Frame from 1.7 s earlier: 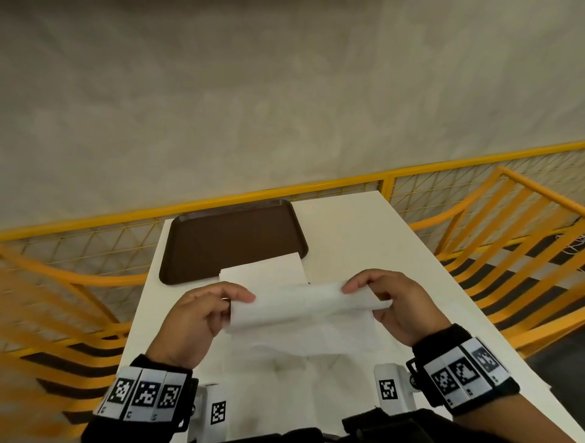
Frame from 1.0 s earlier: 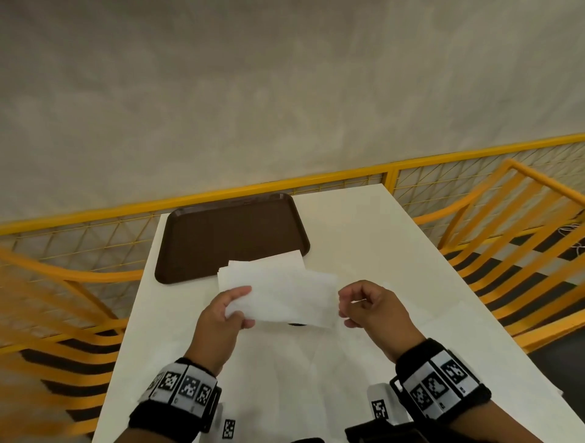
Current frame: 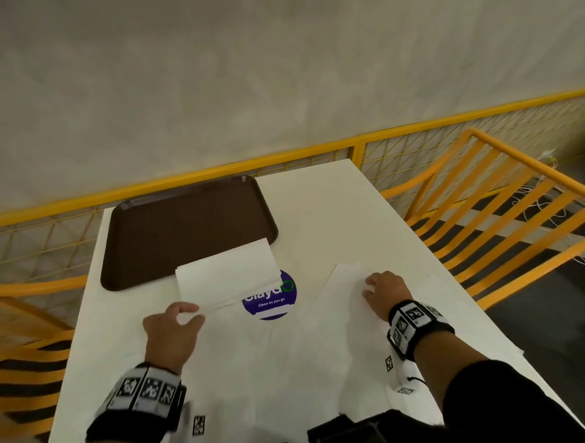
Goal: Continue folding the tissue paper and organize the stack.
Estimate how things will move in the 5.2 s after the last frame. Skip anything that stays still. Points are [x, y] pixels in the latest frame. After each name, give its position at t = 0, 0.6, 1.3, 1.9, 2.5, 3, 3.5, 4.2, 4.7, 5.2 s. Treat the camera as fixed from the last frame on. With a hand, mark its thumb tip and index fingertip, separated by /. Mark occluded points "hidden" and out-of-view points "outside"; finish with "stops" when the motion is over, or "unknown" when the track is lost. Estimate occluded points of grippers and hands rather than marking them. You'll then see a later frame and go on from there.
white tissue sheet: [352, 312] [353, 310] [354, 314] [355, 316] [318, 278] [243, 334] [225, 349] [265, 393] [239, 353] [224, 267]
left hand: [202, 315]/[199, 313] [225, 391]/[221, 398] [225, 401]/[220, 410] [226, 401]/[220, 410] [256, 328]/[245, 292] [239, 287]/[260, 274] [235, 283]/[266, 279] [242, 303]/[229, 322] [192, 287]/[200, 288] [181, 279]/[189, 281]
right hand: [364, 287]/[369, 278] [370, 266]/[373, 267] [370, 273]/[372, 272] [371, 272]/[366, 273] [359, 210]/[360, 218] [279, 284]/[290, 290] [243, 315]/[238, 310] [285, 287]/[305, 294] [291, 327]/[290, 316] [336, 291]/[333, 293]

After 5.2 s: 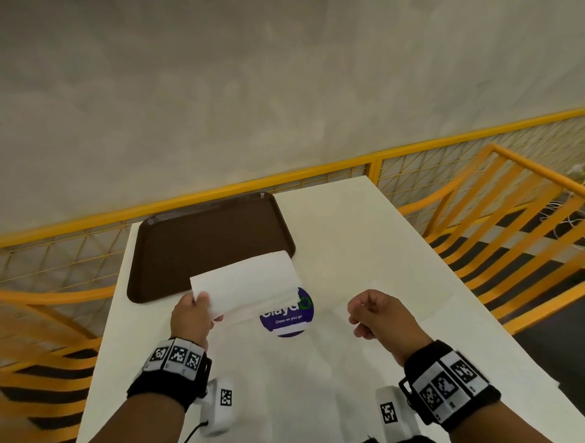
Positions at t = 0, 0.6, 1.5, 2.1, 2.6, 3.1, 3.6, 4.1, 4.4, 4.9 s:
white tissue sheet: [247, 285] [249, 286] [252, 343] stops
white tissue sheet: hidden [445, 353] [443, 375] [398, 375] [331, 344] [330, 368] [329, 379] [340, 394] [327, 393] [312, 396]
left hand: [203, 293]/[210, 295] [204, 294]/[208, 298] [265, 387]/[262, 393] [363, 385]/[355, 340] [291, 318]/[287, 307] [280, 357]/[258, 311] [249, 353]/[258, 345] [229, 353]/[248, 368] [221, 337]/[226, 317] [248, 338]/[238, 317]
right hand: [354, 310]/[351, 312] [441, 327]/[442, 333] [451, 350]/[460, 348] [394, 334]/[398, 329] [387, 321]/[387, 332] [384, 327]/[370, 311] [387, 324]/[375, 322] [398, 327]/[399, 335] [402, 348]/[400, 358] [370, 330]/[364, 304]

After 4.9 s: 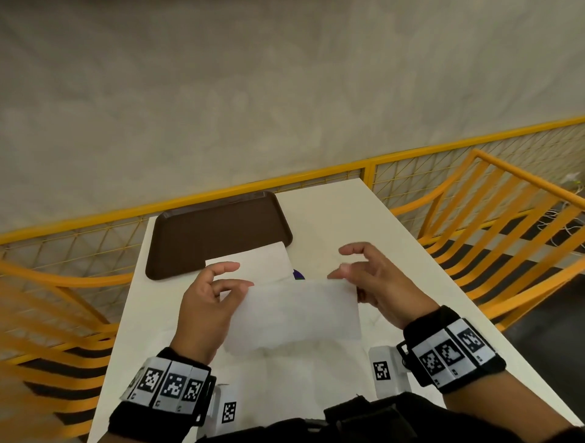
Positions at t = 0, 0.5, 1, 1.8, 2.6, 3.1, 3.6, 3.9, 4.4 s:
white tissue sheet: [292, 314] [286, 319] [276, 329] [253, 258] stops
white tissue sheet: hidden hidden hidden [406, 326] [406, 326] [397, 320] [365, 296] [309, 295] [273, 307]
left hand: [247, 282]/[240, 265] [260, 321]/[255, 311] [296, 384]/[280, 316] [231, 272]/[217, 276] [251, 311]/[232, 300] [265, 331]/[255, 319] [307, 320]/[291, 273] [292, 275]/[302, 269] [257, 288]/[259, 279]
right hand: [340, 273]/[338, 258] [316, 312]/[323, 300] [284, 343]/[272, 337] [342, 321]/[335, 317] [406, 317]/[416, 312] [403, 283]/[400, 284] [356, 248]/[347, 245] [310, 244]/[300, 236] [318, 285]/[314, 269]

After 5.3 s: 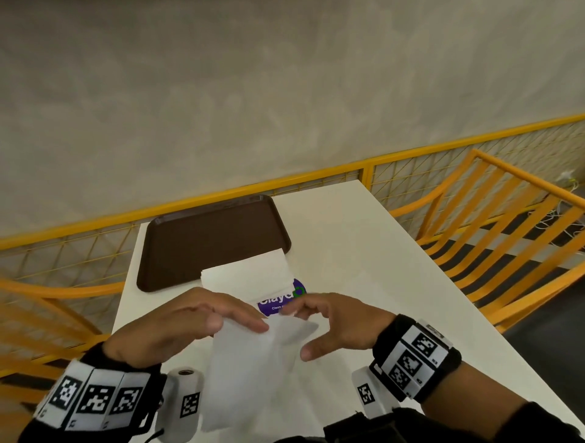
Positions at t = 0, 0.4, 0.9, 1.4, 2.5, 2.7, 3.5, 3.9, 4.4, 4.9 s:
white tissue sheet: [253, 367] [270, 307] [248, 276] [246, 273] [243, 285] stops
white tissue sheet: hidden hidden hidden hidden [263, 338] [277, 353] [280, 395] outside [274, 408] [266, 328]
left hand: [231, 318]/[260, 321] [222, 292]/[216, 279] [209, 268]/[194, 264] [222, 278]/[191, 275] [225, 428]/[206, 399] [245, 405]/[215, 342] [237, 365]/[237, 346] [212, 396]/[211, 385] [223, 376]/[218, 351] [237, 317]/[232, 322]
right hand: [297, 355]/[284, 318] [303, 285]/[307, 292] [279, 257]/[286, 264] [280, 253]/[291, 250] [295, 311]/[295, 297] [305, 317]/[300, 299] [329, 342]/[327, 353] [343, 344]/[333, 347] [322, 345]/[317, 315] [308, 300]/[304, 297]

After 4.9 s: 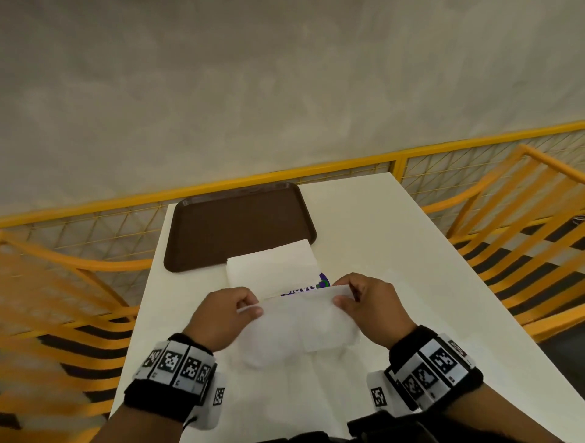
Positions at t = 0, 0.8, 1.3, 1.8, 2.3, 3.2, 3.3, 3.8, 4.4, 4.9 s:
white tissue sheet: [298, 324] [267, 263] [269, 264] [269, 264] [269, 264] [269, 264] [269, 264] [269, 264] [269, 264] hidden
white tissue sheet: hidden [245, 344] [249, 347] [245, 313] [264, 346] [267, 327] [269, 327] [279, 340] [272, 267] [275, 263]
left hand: [262, 307]/[258, 311] [226, 362]/[214, 368] [243, 376]/[233, 378] [209, 342]/[190, 316] [192, 346]/[185, 273] [202, 359]/[215, 286] [203, 332]/[213, 294] [223, 312]/[225, 300] [235, 284]/[238, 268] [241, 281]/[243, 268]
right hand: [336, 296]/[332, 293] [296, 246]/[300, 239] [255, 317]/[263, 319] [272, 269]/[271, 275] [311, 296]/[298, 279] [339, 280]/[325, 268] [344, 277]/[329, 268] [333, 298]/[341, 284] [344, 285]/[347, 269] [405, 314]/[409, 304]

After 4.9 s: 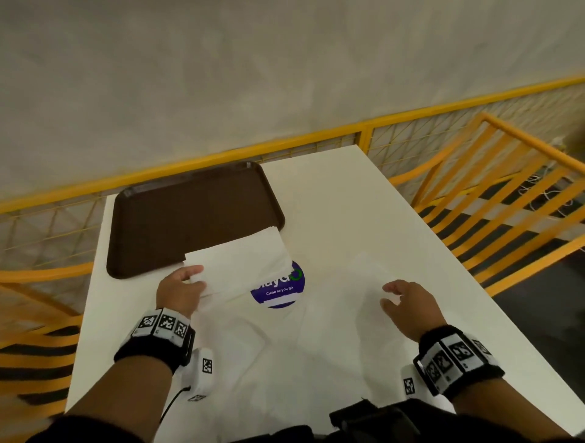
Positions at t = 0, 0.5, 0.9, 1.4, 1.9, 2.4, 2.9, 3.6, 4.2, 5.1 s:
white tissue sheet: [239, 265] [236, 279] [236, 279] [236, 279] [236, 279] [236, 279] hidden hidden hidden hidden
white tissue sheet: [347, 306] [348, 306] [325, 287] [284, 313] [276, 329] [281, 328] [235, 263] [238, 271] stops
white tissue sheet: hidden hidden hidden hidden hidden hidden hidden [431, 369] [431, 369] [373, 404]
left hand: [203, 282]/[204, 267] [224, 366]/[223, 359] [267, 350]/[230, 281] [232, 344]/[234, 296] [206, 354]/[212, 313] [230, 341]/[229, 318] [192, 280]/[203, 256] [218, 383]/[216, 367] [223, 431]/[227, 420] outside/[323, 345]
right hand: [382, 298]/[385, 287] [384, 301]/[393, 292] [360, 283]/[355, 283] [362, 294]/[343, 259] [346, 296]/[328, 283] [328, 304]/[331, 296] [368, 309]/[363, 306] [431, 375]/[452, 349] [456, 392]/[495, 370] [399, 370]/[386, 368]

